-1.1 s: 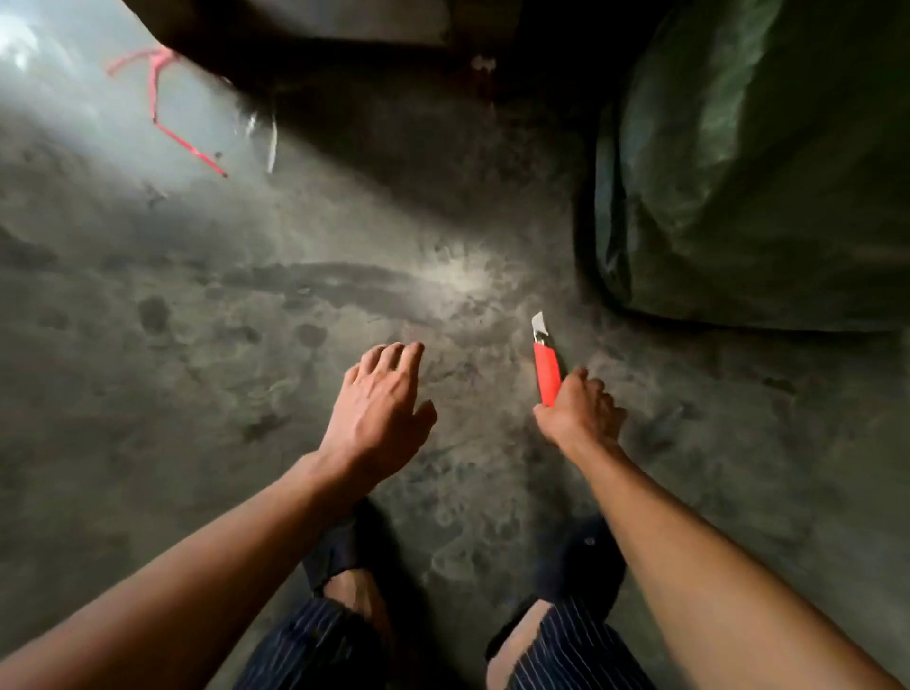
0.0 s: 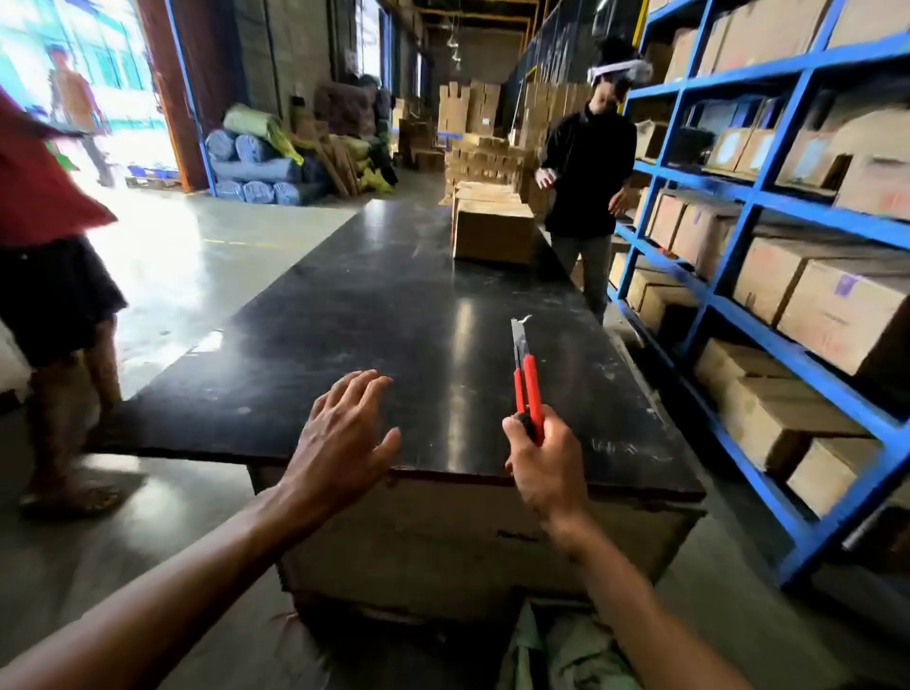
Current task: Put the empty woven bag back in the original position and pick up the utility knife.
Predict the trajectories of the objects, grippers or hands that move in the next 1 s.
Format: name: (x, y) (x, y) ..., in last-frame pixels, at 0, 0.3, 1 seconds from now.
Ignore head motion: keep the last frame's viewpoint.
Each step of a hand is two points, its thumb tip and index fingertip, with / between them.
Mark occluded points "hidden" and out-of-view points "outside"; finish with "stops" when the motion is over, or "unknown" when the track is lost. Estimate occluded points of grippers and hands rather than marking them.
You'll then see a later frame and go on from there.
red utility knife: (528, 394) (489, 377) (435, 430)
left hand: (399, 431)/(388, 379) (385, 378)/(375, 343) (354, 417)/(349, 390)
right hand: (507, 413)/(506, 429) (474, 374)/(486, 387) (427, 424)/(441, 428)

